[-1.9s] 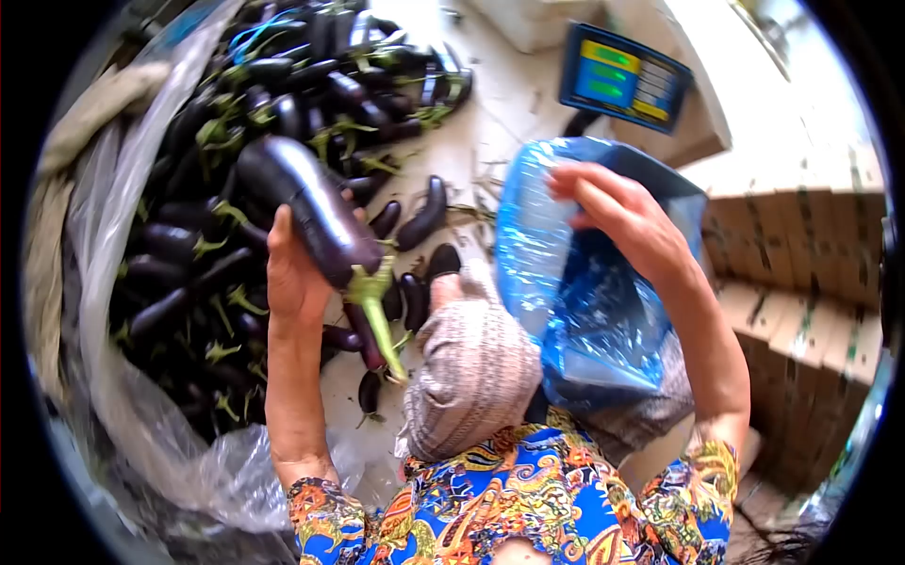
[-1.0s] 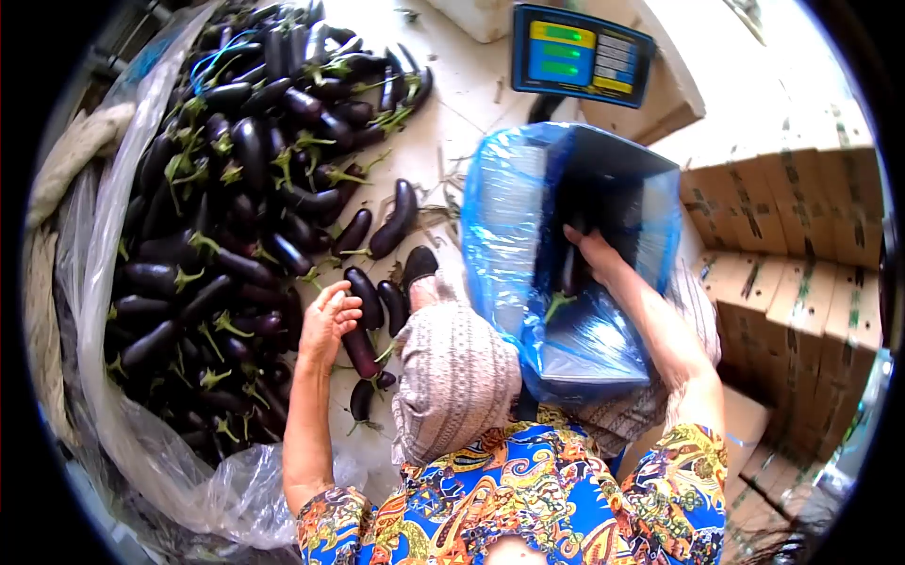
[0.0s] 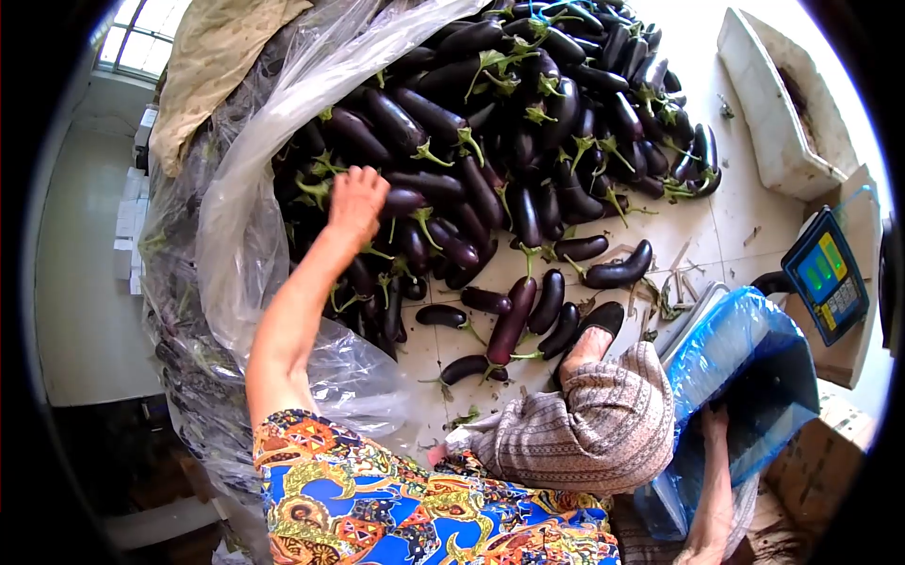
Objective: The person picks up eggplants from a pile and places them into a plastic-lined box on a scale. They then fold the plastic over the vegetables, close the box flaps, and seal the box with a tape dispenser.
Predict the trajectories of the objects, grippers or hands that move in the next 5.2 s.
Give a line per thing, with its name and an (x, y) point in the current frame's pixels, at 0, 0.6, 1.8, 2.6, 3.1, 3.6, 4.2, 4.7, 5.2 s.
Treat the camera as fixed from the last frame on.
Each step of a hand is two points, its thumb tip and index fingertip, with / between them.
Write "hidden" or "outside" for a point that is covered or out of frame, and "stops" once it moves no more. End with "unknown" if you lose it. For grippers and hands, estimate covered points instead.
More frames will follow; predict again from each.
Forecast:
long purple eggplant: (379, 199) (499, 289) (500, 272) stops
glossy dark eggplant: (428, 113) (428, 113) (433, 113) (502, 131) stops
long dark eggplant: (424, 185) (424, 185) (424, 185) (431, 190) (473, 253) (546, 341) stops
plump long-stemmed eggplant: hidden hidden hidden hidden hidden hidden (432, 271) (513, 298) (577, 289)
left hand: (367, 217)/(380, 187) (498, 312)/(491, 277) (489, 151)/(497, 156) (412, 184)/(418, 166) (460, 271)/(451, 243) (434, 229)/(412, 210) (432, 275)/(441, 277) (497, 315)/(513, 292) (411, 289)/(406, 280)
right hand: (704, 400)/(719, 397) (704, 400)/(715, 397) (709, 405)/(719, 392) (707, 402)/(718, 394) (706, 402)/(719, 395) (705, 402)/(719, 395) (703, 398)/(714, 394) (705, 408)/(708, 402) (693, 418)/(696, 410)

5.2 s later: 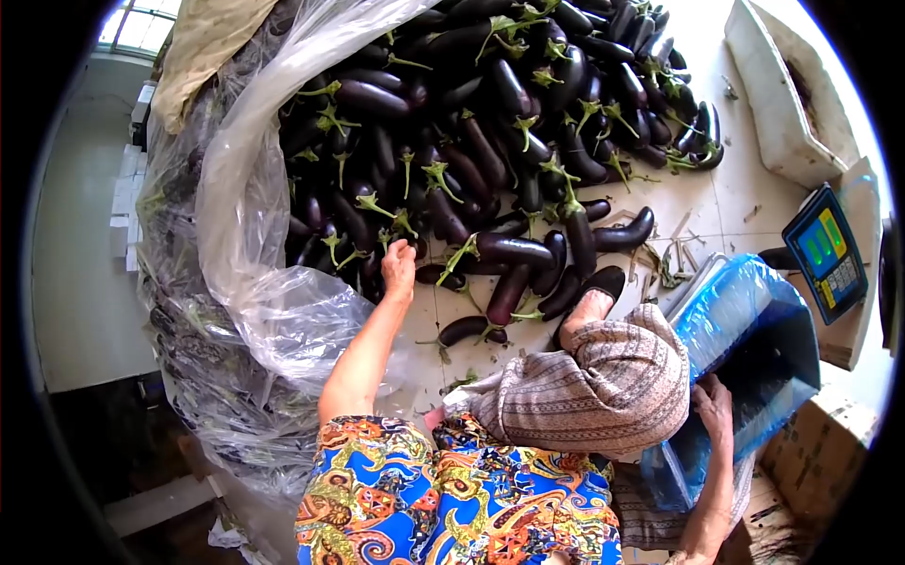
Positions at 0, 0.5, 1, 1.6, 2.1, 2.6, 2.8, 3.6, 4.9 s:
slender purple eggplant: (445, 216) (464, 226) (520, 271) stops
stout dark eggplant: hidden hidden (427, 215) (456, 258) (444, 321) (415, 330) (418, 317) (418, 317) hidden
straight long-stemmed eggplant: hidden hidden hidden hidden hidden hidden hidden (466, 291) (716, 369)
left hand: (412, 247)/(406, 238) (483, 245)/(456, 240) (445, 221)/(455, 224) (459, 310)/(469, 312) (458, 365)/(467, 368) (426, 365)/(419, 369) (431, 347)/(426, 350) (440, 326)/(447, 331) (606, 269)/(608, 261)
right hand: (696, 386)/(698, 379) (686, 386)/(689, 384) (688, 390)/(690, 388) (690, 392)/(695, 389) (690, 391)/(695, 381) (688, 400)/(696, 387) (686, 402)/(695, 387) (731, 383)/(737, 365) (719, 383)/(747, 378)

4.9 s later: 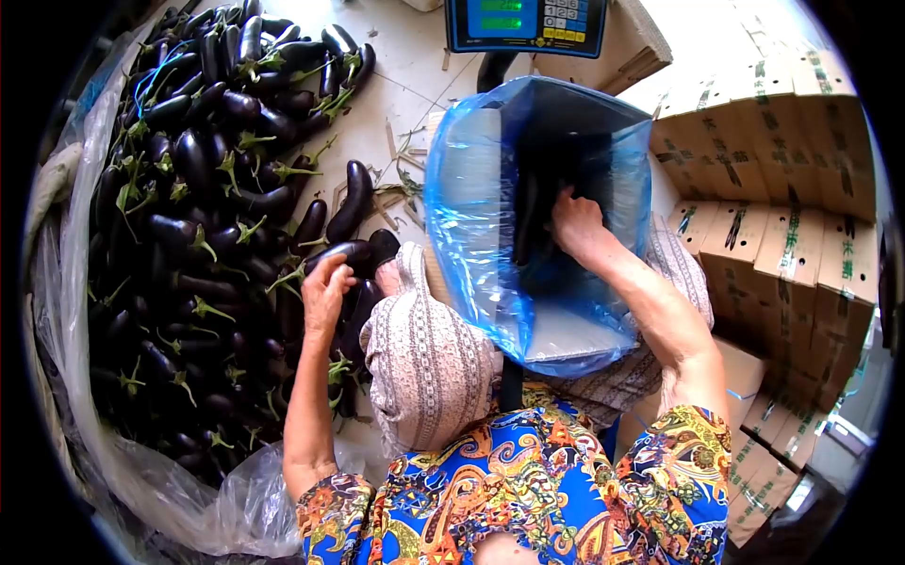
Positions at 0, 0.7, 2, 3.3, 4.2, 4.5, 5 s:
glossy purple eggplant: hidden (252, 367) (357, 212) (370, 276) hidden hidden hidden
left hand: (346, 267)/(346, 256) (283, 369)/(271, 361) (353, 232)/(366, 164) (363, 295)/(365, 256) (539, 198)/(544, 186) (518, 201)/(544, 184) (520, 196)/(546, 176)
right hand: (548, 220)/(569, 187) (565, 206)/(567, 176) (566, 222)/(574, 215) (513, 176)/(525, 143) (575, 246)/(568, 230) (579, 252)/(573, 237) (567, 248)/(553, 217)

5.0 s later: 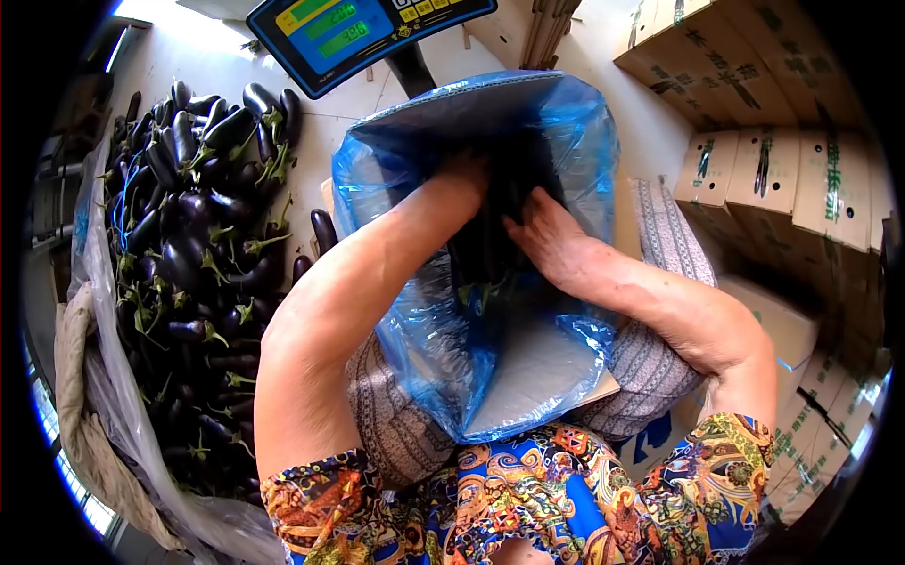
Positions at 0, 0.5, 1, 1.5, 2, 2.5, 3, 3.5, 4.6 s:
left hand: (468, 200)/(493, 164) (473, 204)/(489, 178) (461, 205)/(479, 177) (444, 216)/(464, 192) (450, 224)/(469, 211) (460, 228)/(472, 217) (466, 226)/(485, 206) (472, 245)/(472, 235) (386, 199)/(380, 184)
right hand: (531, 248)/(508, 215) (534, 251)/(515, 223) (531, 256)/(509, 229) (512, 256)/(488, 231) (522, 257)/(507, 237) (511, 254)/(511, 237) (515, 244)/(503, 223) (535, 266)/(542, 259) (565, 249)/(579, 168)

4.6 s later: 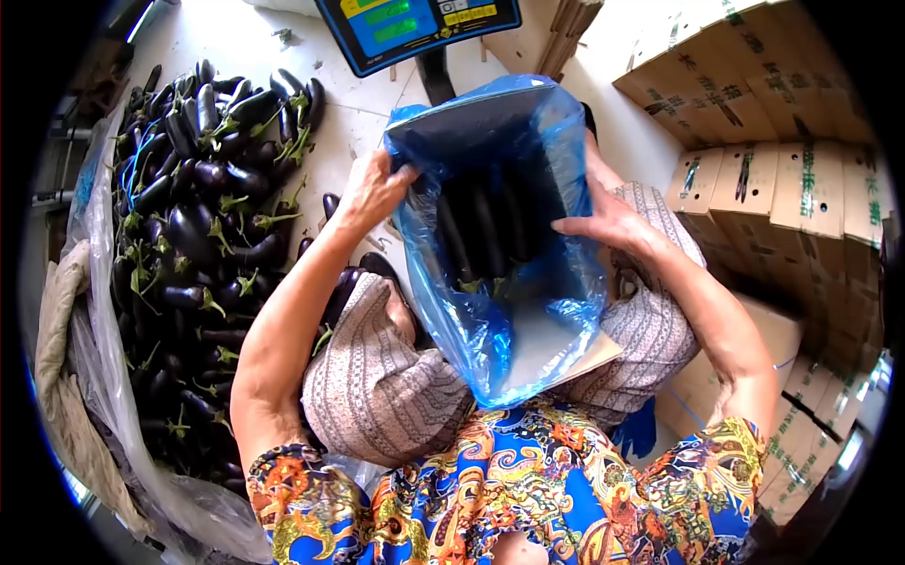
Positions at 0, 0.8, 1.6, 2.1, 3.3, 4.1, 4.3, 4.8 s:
thick purple eggplant: hidden hidden hidden hidden (343, 296) (339, 304) (349, 301) (320, 276)
cardboard box lined with blue plastic: (498, 237) (493, 220) (493, 220) (493, 220) (493, 206) (536, 202) (526, 213) (503, 218)
blue plastic liner bag: (495, 240) (488, 217) (507, 248) (483, 215) (493, 204) (538, 202) (525, 213) (496, 217)
left hand: (408, 173)/(403, 160) (393, 336)/(416, 263) (367, 414)/(388, 409) (378, 350)/(380, 342) (413, 300)/(413, 301) (331, 320)/(318, 304) (361, 329)/(335, 303) (334, 315)/(316, 286)
right hand: (564, 229)/(578, 164) (663, 224)/(667, 220) (663, 310)/(664, 304) (628, 299)/(624, 291) (596, 343)/(591, 323) (580, 401)/(576, 386) (560, 410)/(563, 388) (555, 408)/(553, 391)

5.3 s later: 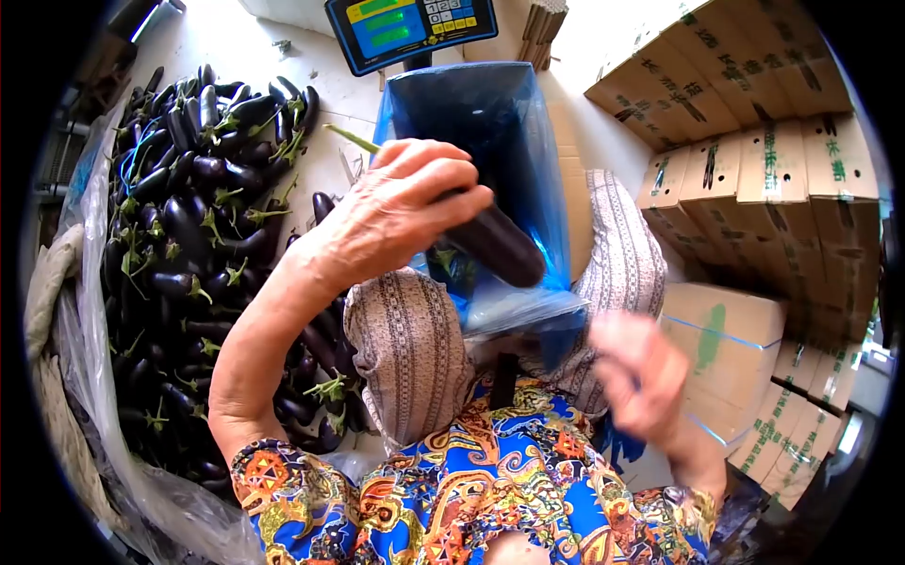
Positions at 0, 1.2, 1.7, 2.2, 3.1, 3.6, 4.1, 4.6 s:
plump long-stemmed eggplant: hidden (303, 277) (492, 212) (477, 245) (478, 248) (477, 251) (472, 251) (467, 252)
thick purple eggplant: (478, 229) (459, 253) (440, 255) (440, 255) (440, 255) (440, 255) hidden hidden
large long-stemmed eggplant: hidden hidden hidden hidden hidden (287, 242) (498, 237) (502, 244)
left hand: (438, 224)/(486, 198) (297, 306)/(285, 270) (441, 178)/(475, 140) (288, 300)/(286, 293) (313, 329)/(321, 308) (280, 273)/(285, 233) (490, 277)/(492, 225) (451, 259)/(477, 241)
right hand: (599, 363)/(598, 332) (438, 237)/(459, 233) (471, 225)/(473, 196) (455, 240)/(485, 220) (481, 241)/(497, 227) (472, 230)/(488, 223) (476, 177)/(470, 209) (480, 204)/(499, 198)

